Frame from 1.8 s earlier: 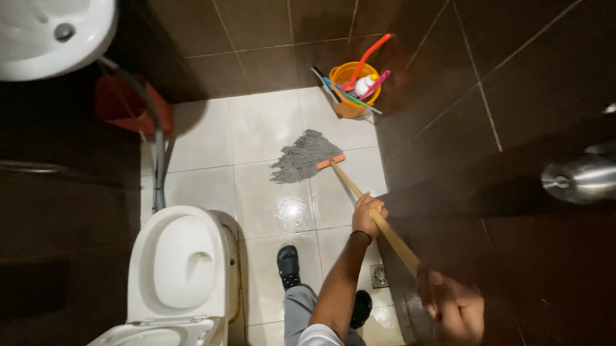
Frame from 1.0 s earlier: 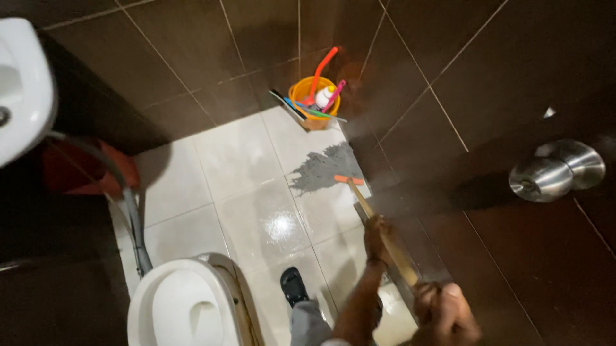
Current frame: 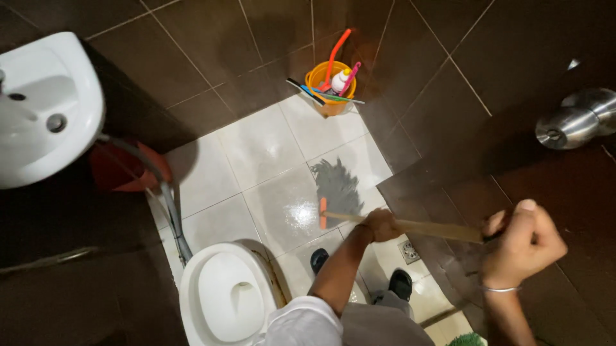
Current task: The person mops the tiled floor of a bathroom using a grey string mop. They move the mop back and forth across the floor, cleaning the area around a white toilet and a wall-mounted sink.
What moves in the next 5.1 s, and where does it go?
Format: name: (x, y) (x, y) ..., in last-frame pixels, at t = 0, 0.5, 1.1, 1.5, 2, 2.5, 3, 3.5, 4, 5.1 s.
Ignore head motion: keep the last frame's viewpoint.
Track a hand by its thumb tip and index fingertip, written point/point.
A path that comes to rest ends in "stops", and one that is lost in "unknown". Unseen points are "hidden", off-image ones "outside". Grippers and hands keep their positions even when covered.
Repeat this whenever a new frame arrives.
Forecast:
grey string mop with wooden handle: (332, 214) (280, 260) (327, 286) (393, 275) (377, 297) (256, 286) (214, 257) (204, 227) (198, 214) (170, 236)
left hand: (399, 229)/(391, 231) (335, 258)/(335, 253) (377, 283)/(375, 280) (449, 274)/(443, 279) (442, 312)/(437, 310) (331, 307)/(324, 303) (299, 271)/(299, 264) (288, 246)/(286, 239) (270, 236)/(266, 238) (263, 212)/(260, 205)
right hand: (529, 207)/(506, 228) (421, 239)/(411, 260) (501, 320)/outside outside outside outside (362, 316)/(363, 329) (328, 270)/(340, 280) (362, 249)/(364, 250) (226, 160)/(242, 174)

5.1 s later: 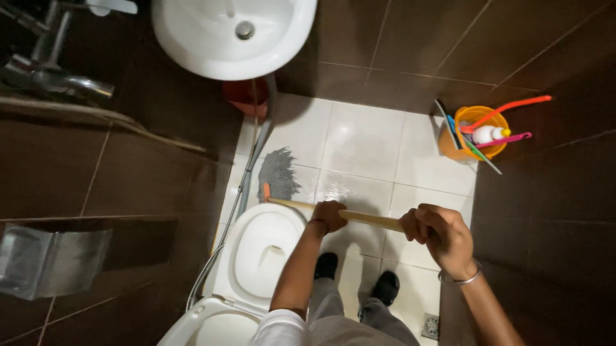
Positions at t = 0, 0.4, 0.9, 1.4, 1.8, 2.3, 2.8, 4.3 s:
grey string mop with wooden handle: (275, 201) (350, 222) (478, 250) (496, 281) (403, 297) (337, 312) outside outside
left hand: (345, 221)/(345, 211) (409, 246)/(404, 242) (511, 305)/(510, 301) (516, 327)/(512, 323) (449, 334)/(438, 325) outside/(394, 345) outside outside
right hand: (420, 212)/(428, 239) (541, 286)/(553, 316) outside outside outside outside outside outside

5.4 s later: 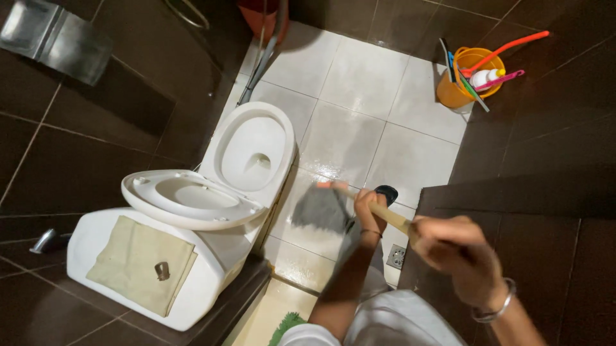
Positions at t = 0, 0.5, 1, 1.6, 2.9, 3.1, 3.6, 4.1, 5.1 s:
grey string mop with wooden handle: (341, 190) (409, 163) (396, 189) (341, 127) (328, 136) (353, 134) (445, 98) (464, 133) (494, 159)
left hand: (382, 197)/(378, 207) (434, 214)/(431, 209) (419, 238)/(413, 234) (374, 189)/(370, 186) (375, 179)/(365, 181) (391, 178)/(384, 182) (428, 158)/(428, 162) (469, 192)/(468, 192) (476, 232)/(473, 226)
right hand: (426, 242)/(442, 261) (430, 283)/(431, 282) (498, 241)/(479, 250) (449, 191)/(441, 213) (417, 170)/(426, 174) (434, 183)/(437, 189) (439, 193)/(446, 203) (467, 263)/(457, 264) (539, 253)/(518, 265)

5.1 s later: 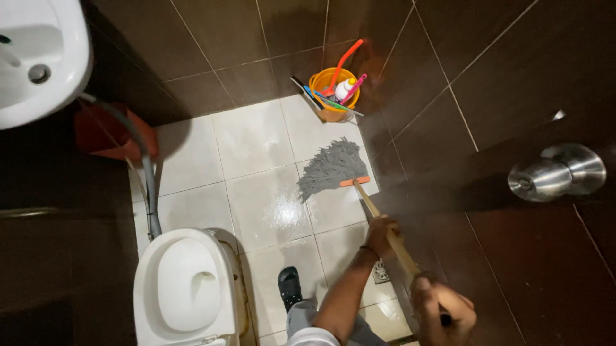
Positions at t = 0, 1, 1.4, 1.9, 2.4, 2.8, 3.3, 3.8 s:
grey string mop with wooden handle: (359, 188) (363, 233) (361, 259) (325, 254) (307, 246) (267, 241) (239, 248) (211, 255)
left hand: (401, 238)/(395, 236) (425, 285)/(418, 283) (430, 309)/(422, 297) (399, 300)/(388, 296) (362, 282)/(352, 278) (331, 283)/(328, 280) (313, 294)/(306, 289) (289, 297)/(288, 291)
right hand: (424, 291)/(418, 312) outside outside outside (388, 321)/(379, 342) (349, 340)/outside outside (333, 343)/outside

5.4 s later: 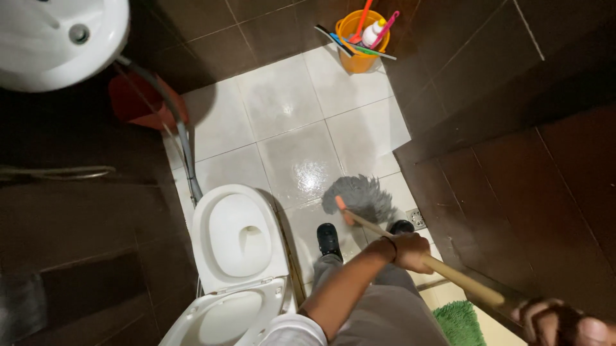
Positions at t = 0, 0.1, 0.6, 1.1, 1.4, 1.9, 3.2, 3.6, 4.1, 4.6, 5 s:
grey string mop with wooden handle: (350, 214) (336, 211) (269, 197) (286, 196) (315, 187) (385, 146) (257, 97) (228, 107) (232, 148) (305, 168) (329, 134)
left hand: (429, 272)/(414, 266) (415, 265)/(402, 258) (343, 238)/(336, 237) (343, 212)/(339, 213) (389, 201)/(383, 204) (449, 165)/(444, 168) (306, 120)/(303, 130) (276, 132)/(275, 136) (296, 157)/(294, 159) (349, 164)/(347, 170) (364, 143)/(365, 151)
right hand: (581, 319)/outside (566, 309)/(541, 331) (424, 266)/(423, 276) (412, 214)/(428, 229) (481, 198)/(483, 203) (612, 146)/(612, 162) (286, 161)/(297, 158) (265, 179)/(272, 174) (337, 169)/(347, 157) (385, 170)/(386, 185) (390, 183)/(381, 182)

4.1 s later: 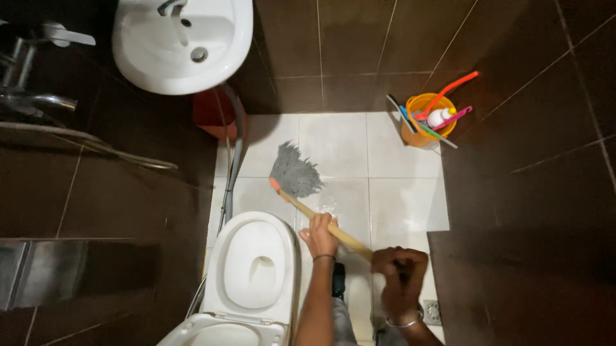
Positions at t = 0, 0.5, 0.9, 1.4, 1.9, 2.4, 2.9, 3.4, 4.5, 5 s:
grey string mop with wooden handle: (285, 195) (348, 242) (381, 218) (402, 184) (374, 197) (322, 203) (296, 193) (307, 247) (280, 167) (280, 195)
left hand: (336, 219)/(333, 219) (385, 246)/(381, 250) (407, 231)/(405, 239) (430, 222)/(424, 228) (423, 242)/(416, 234) (385, 236)/(380, 237) (348, 233)/(349, 234) (364, 244)/(362, 249) (330, 195)/(328, 198) (335, 185)/(328, 193)
right hand: (382, 262)/(397, 255) (440, 296)/(435, 310) (437, 304)/(429, 302) (441, 276)/(426, 271) (486, 238)/(481, 223) (459, 232)/(451, 250) (399, 255)/(394, 273) (403, 217)/(408, 248) (336, 216)/(347, 226) (338, 148)/(353, 183)

